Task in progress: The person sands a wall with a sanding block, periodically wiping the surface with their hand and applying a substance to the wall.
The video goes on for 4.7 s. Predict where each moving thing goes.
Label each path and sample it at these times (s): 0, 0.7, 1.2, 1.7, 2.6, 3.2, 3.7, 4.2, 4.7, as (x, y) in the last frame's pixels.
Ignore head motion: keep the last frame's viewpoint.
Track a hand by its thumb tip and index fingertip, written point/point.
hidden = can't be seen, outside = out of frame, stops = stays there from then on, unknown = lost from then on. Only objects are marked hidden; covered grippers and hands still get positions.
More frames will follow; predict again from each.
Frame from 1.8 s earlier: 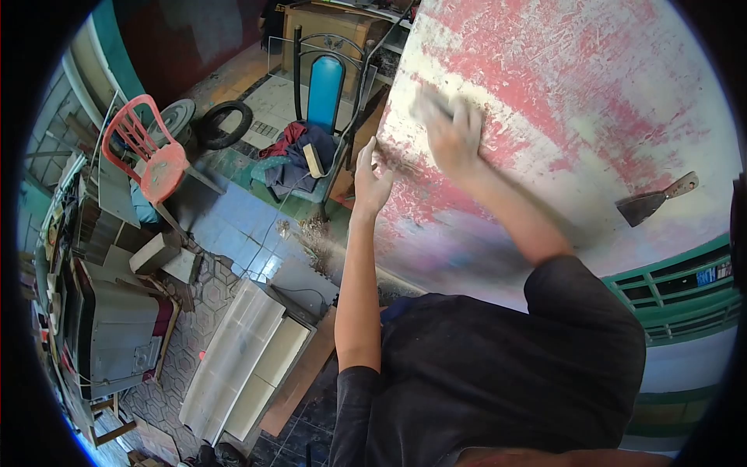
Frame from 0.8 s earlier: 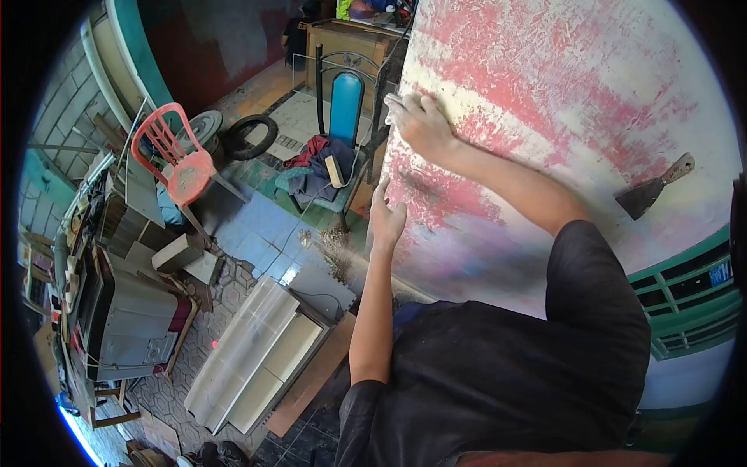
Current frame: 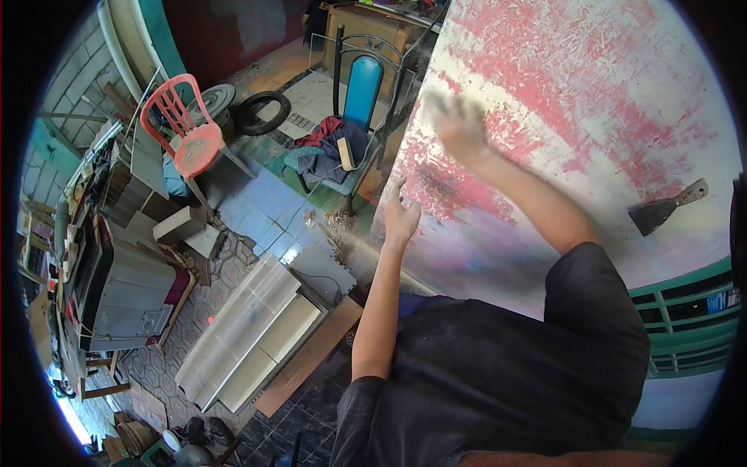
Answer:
worn gray sandpaper block: (439, 107) (435, 140) (455, 109) (483, 89) (436, 146) (460, 66) (446, 74) (435, 125) (456, 126)
left hand: (413, 201)/(403, 175) (401, 212)/(390, 188) (406, 222)/(391, 202) (413, 218)/(404, 193) (404, 214)/(396, 192) (413, 211)/(404, 191) (407, 211)/(399, 190) (400, 211)/(389, 190) (403, 211)/(393, 190)
right hand: (452, 114)/(439, 97) (440, 147)/(430, 136) (471, 117)/(459, 108) (489, 101)/(477, 90) (435, 158)/(429, 149) (460, 89)/(453, 75) (449, 82)/(438, 71) (443, 134)/(433, 121) (459, 130)/(448, 127)

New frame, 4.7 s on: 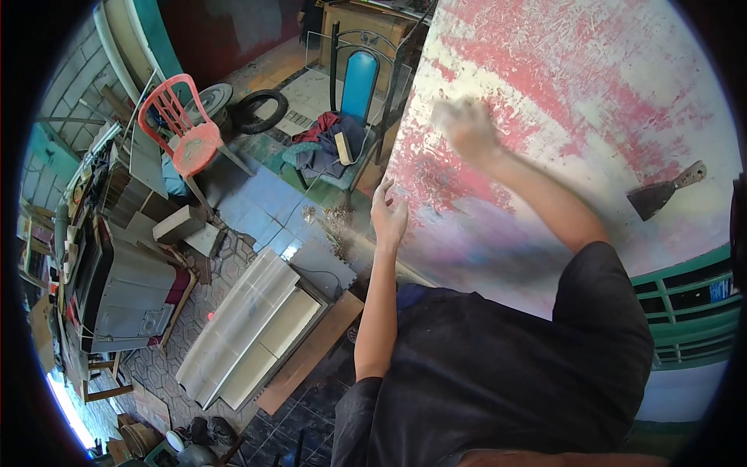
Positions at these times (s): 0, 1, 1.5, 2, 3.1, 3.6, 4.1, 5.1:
worn gray sandpaper block: (451, 114) (448, 128) (434, 171) (446, 233) (464, 239) (437, 211) (434, 197) (446, 78)
left hand: (400, 201)/(390, 180) (401, 207)/(391, 185) (410, 215)/(399, 195) (442, 220)/(436, 214) (465, 230)/(466, 235) (432, 196)/(441, 200) (431, 184)/(435, 184) (459, 85)/(444, 62)
right hand: (455, 118)/(443, 115) (458, 139)/(449, 132) (428, 187)/(425, 180) (453, 211)/(435, 217) (465, 243)/(458, 225) (446, 223)/(436, 217) (442, 214)/(434, 208) (465, 225)/(458, 224)

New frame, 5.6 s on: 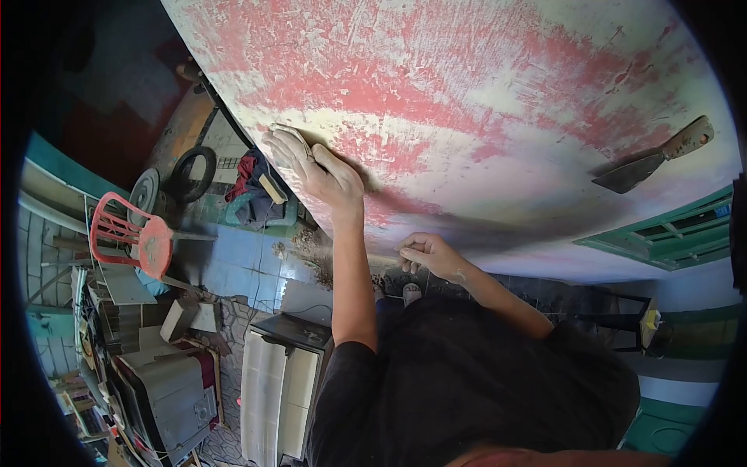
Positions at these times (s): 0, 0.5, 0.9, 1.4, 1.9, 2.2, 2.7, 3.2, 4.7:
worn gray sandpaper block: (288, 145) (281, 130) (332, 160) (349, 157) (321, 141) (338, 149) (343, 158) (347, 166) (299, 182)
left hand: (314, 144)/(276, 129) (310, 131)/(269, 112) (357, 161)/(332, 139) (373, 158)/(356, 130) (349, 146)/(325, 116) (363, 144)/(342, 116) unknown
right hand: (403, 251)/(398, 253) (402, 247)/(396, 248) (400, 246)/(395, 247) (406, 239)/(399, 237) (410, 240)/(403, 240) (405, 237)/(398, 236) (426, 243)/(417, 242) (433, 248)/(424, 248) (411, 239)/(402, 242)

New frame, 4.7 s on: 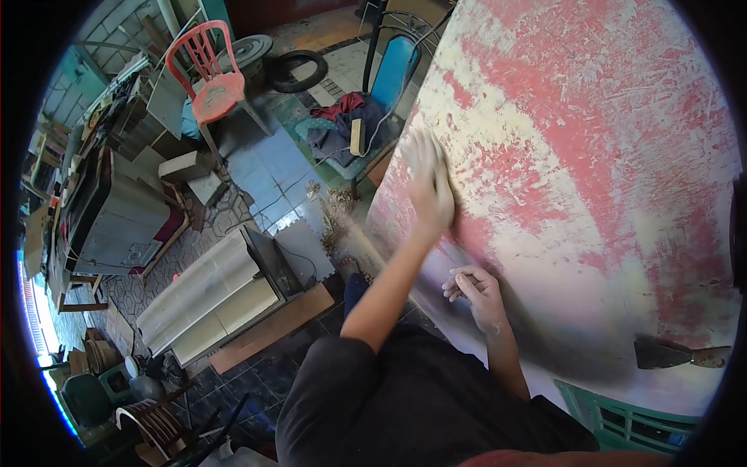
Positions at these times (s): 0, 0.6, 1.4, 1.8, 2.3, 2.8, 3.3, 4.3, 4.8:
worn gray sandpaper block: (421, 151) (441, 181) (474, 133) (487, 138) (476, 127) (500, 74) (530, 294) (506, 309) (493, 338)
left hand: (440, 165)/(429, 137) (458, 192)/(449, 163) (499, 161)/(500, 124) (509, 165)/(517, 131) (496, 144)/(497, 105) (518, 94)/(508, 87) (526, 271)/(529, 275) (499, 283)/(513, 280) (481, 318)/(487, 304)
right hand: (459, 277)/(450, 273) (452, 280)/(443, 276) (472, 283)/(463, 279) (468, 285)/(460, 282) (473, 287)/(465, 282) (475, 285)/(465, 281) (521, 321)/(515, 311) (498, 346)/(525, 304) (507, 356)/(516, 325)

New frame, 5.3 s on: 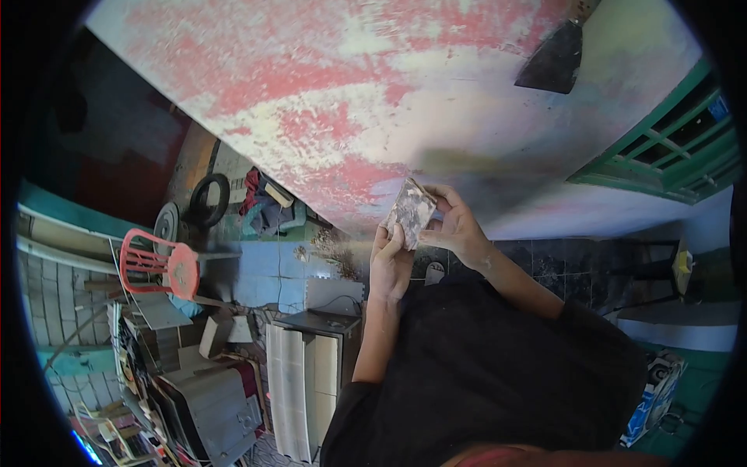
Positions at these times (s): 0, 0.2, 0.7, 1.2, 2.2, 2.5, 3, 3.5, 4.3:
worn gray sandpaper block: (410, 212) (414, 224) (429, 251) (409, 263) (372, 274) (368, 290) (444, 115) (449, 79) (455, 53)
left hand: (396, 226)/(398, 209) (397, 238)/(400, 220) (398, 259)/(399, 252) (389, 258)/(393, 255) (354, 267)/(356, 263) (351, 279)/(355, 277) (333, 244)/(335, 240) (343, 227)/(344, 221) (281, 149)/(222, 149)
right hand: (419, 230)/(421, 188) (409, 236)/(413, 206) (420, 248)/(420, 236) (404, 276)/(403, 257) (371, 290)/(363, 277) (367, 307)/(358, 296) (429, 133)/(434, 115) (433, 92)/(442, 72) (440, 75)/(445, 51)

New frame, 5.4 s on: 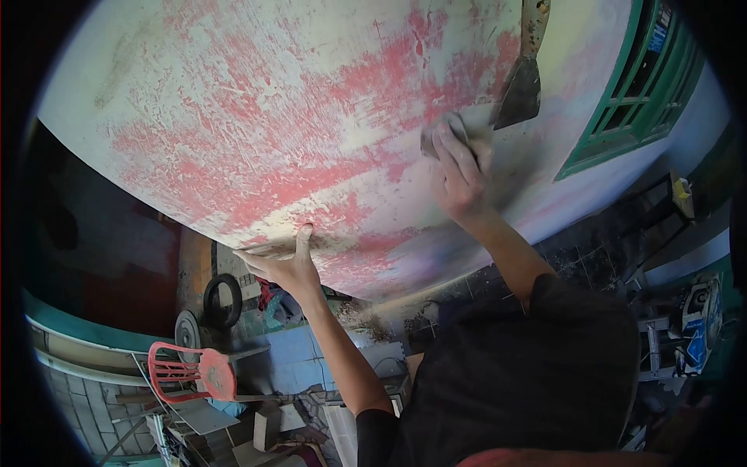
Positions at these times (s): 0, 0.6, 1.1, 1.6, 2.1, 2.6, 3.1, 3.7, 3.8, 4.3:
worn gray sandpaper block: (442, 138) (450, 130) (436, 158) (425, 129) (417, 101) (451, 140) (456, 156) (469, 105) (465, 144) (450, 166)
right hand: (441, 153)/(437, 133) (448, 145)/(443, 125) (436, 168)/(430, 152) (424, 142)/(417, 126) (417, 132)/(411, 109) (447, 159)/(446, 140) (455, 170)/(452, 152) (461, 125)/(465, 104) (458, 159)/(461, 142) (444, 177)/(445, 161)

